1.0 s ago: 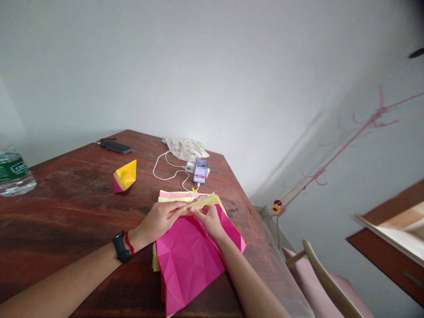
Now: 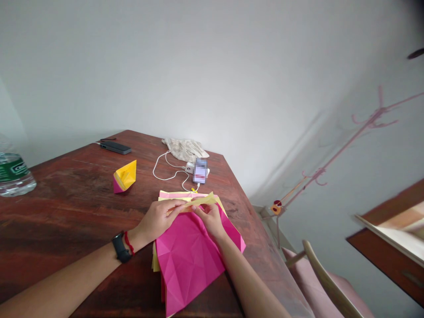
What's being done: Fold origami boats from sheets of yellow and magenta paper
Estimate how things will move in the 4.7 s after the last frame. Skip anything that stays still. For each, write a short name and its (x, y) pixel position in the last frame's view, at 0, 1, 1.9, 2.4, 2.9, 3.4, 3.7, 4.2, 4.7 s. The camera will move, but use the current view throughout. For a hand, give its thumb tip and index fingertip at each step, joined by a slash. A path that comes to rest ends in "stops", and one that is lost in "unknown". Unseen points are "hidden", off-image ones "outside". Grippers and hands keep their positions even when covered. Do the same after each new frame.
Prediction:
left hand: (182, 207)/(188, 206) (185, 213)/(189, 211) (182, 208)/(187, 203) (182, 208)/(189, 200) (184, 209)/(190, 200) (187, 211)/(190, 200) (186, 213)/(190, 210) (186, 212)/(186, 217) (186, 211)/(187, 213)
right hand: (193, 206)/(192, 202) (188, 216)/(187, 204) (186, 215)/(186, 213) (191, 213)/(193, 203) (196, 207)/(196, 209) (192, 211)/(196, 207) (192, 210)/(193, 205) (200, 203)/(199, 208) (212, 196)/(209, 198)

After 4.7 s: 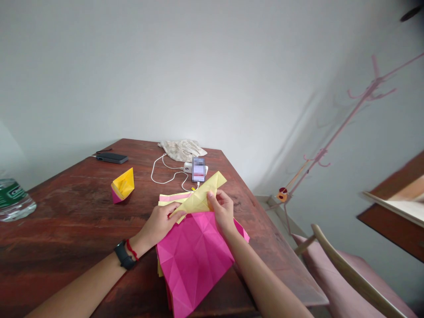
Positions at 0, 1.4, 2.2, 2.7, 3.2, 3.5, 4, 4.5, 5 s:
pale yellow folded origami paper: (200, 197) (201, 198) (202, 198) (202, 199) (195, 205) (189, 216) stops
left hand: (185, 212)/(187, 214) (186, 214)/(187, 218) (187, 215)/(186, 221) (186, 215)/(185, 223) (185, 212)/(185, 222) (184, 209)/(182, 223) (186, 212)/(189, 220) (186, 213)/(193, 213) (186, 214)/(194, 211)
right hand: (209, 194)/(208, 196) (211, 192)/(208, 194) (210, 192)/(208, 194) (210, 192)/(208, 194) (203, 195)/(203, 198) (196, 202)/(195, 201) stops

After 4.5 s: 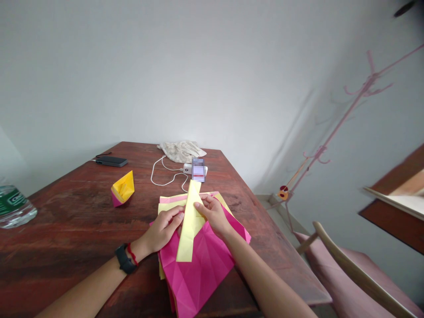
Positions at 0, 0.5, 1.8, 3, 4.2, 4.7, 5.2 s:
pale yellow folded origami paper: (191, 220) (191, 220) (179, 216) (184, 212) (188, 206) stops
left hand: (186, 215)/(194, 214) (186, 216)/(194, 213) (176, 209)/(179, 209) (178, 215)/(183, 195) (182, 224)/(189, 206) (186, 218)/(187, 216) (187, 219)/(187, 220)
right hand: (195, 205)/(194, 200) (195, 205)/(194, 201) (185, 220)/(188, 207) (195, 208)/(191, 201) (195, 204)/(201, 189) (194, 205)/(199, 190) (190, 213)/(194, 195)

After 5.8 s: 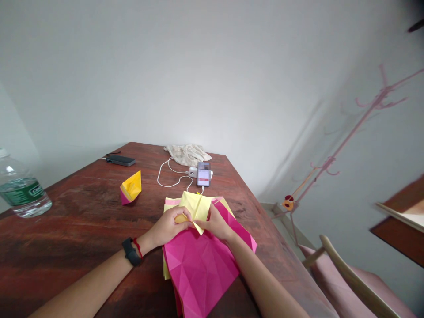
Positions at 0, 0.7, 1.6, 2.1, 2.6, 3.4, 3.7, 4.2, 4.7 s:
pale yellow folded origami paper: (195, 209) (195, 208) (197, 214) (192, 216) (191, 214) (188, 212) (188, 207) stops
left hand: (193, 224)/(190, 224) (191, 224)/(195, 211) (192, 233)/(197, 212) (196, 229)/(202, 209) (188, 219)/(197, 211) (192, 220)/(197, 204) (185, 203)/(192, 198) (187, 208)/(191, 203) (187, 211)/(178, 187)
right hand: (192, 224)/(195, 205) (193, 218)/(193, 209) (194, 223)/(190, 217) (197, 218)/(191, 218) (197, 217)/(192, 214) (195, 216)/(191, 215) (198, 211)/(196, 209) (200, 206)/(197, 211) (198, 209)/(201, 214)

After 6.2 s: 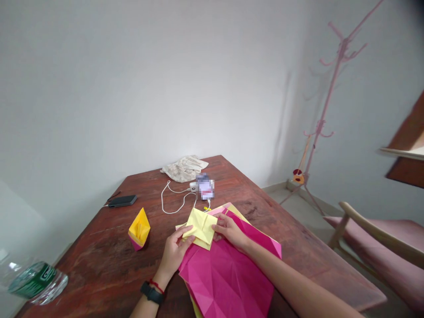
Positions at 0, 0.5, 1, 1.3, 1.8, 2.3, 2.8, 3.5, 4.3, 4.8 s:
pale yellow folded origami paper: (201, 228) (201, 228) (199, 229) (199, 230) (200, 230) (200, 231) (204, 241) (204, 236) stops
left hand: (193, 236)/(193, 228) (192, 231)/(192, 229) (190, 230)/(190, 229) (189, 230)/(190, 231) (190, 231)/(187, 236) (189, 229)/(186, 229) (202, 243)/(205, 235) (197, 236)/(198, 231) (197, 238)/(195, 227) (195, 237)/(192, 226)
right hand: (210, 226)/(211, 221) (213, 229)/(212, 221) (211, 234)/(209, 226) (211, 230)/(210, 228) (212, 224)/(216, 225) (211, 225)/(213, 221) (208, 232)/(212, 230) (211, 226)/(215, 226) (212, 224)/(214, 224) (211, 229)/(213, 226)

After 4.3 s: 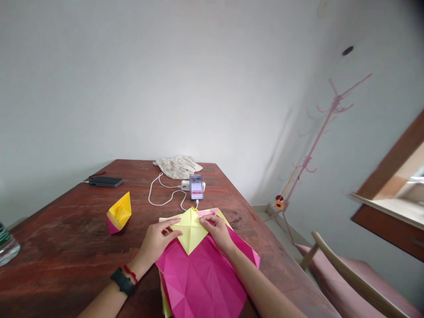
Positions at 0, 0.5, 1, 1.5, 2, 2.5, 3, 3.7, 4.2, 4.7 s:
pale yellow folded origami paper: (190, 230) (188, 230) (190, 227) (187, 225) (191, 234) (198, 234) (200, 241) (199, 262) (185, 230) (190, 233)
left hand: (181, 232)/(181, 222) (180, 231)/(178, 221) (178, 232)/(179, 222) (178, 226)/(177, 225) (184, 234)/(187, 233) (188, 235)/(190, 239) (191, 239)/(196, 235) (195, 262)/(198, 257) (178, 229)/(180, 217) (184, 234)/(187, 229)
right hand: (200, 221)/(200, 223) (198, 227)/(199, 225) (198, 230)/(199, 219) (198, 225)/(200, 223) (196, 230)/(196, 231) (208, 214)/(208, 226) (207, 215)/(207, 230) (193, 234)/(192, 232) (191, 235)/(192, 217) (199, 226)/(191, 227)

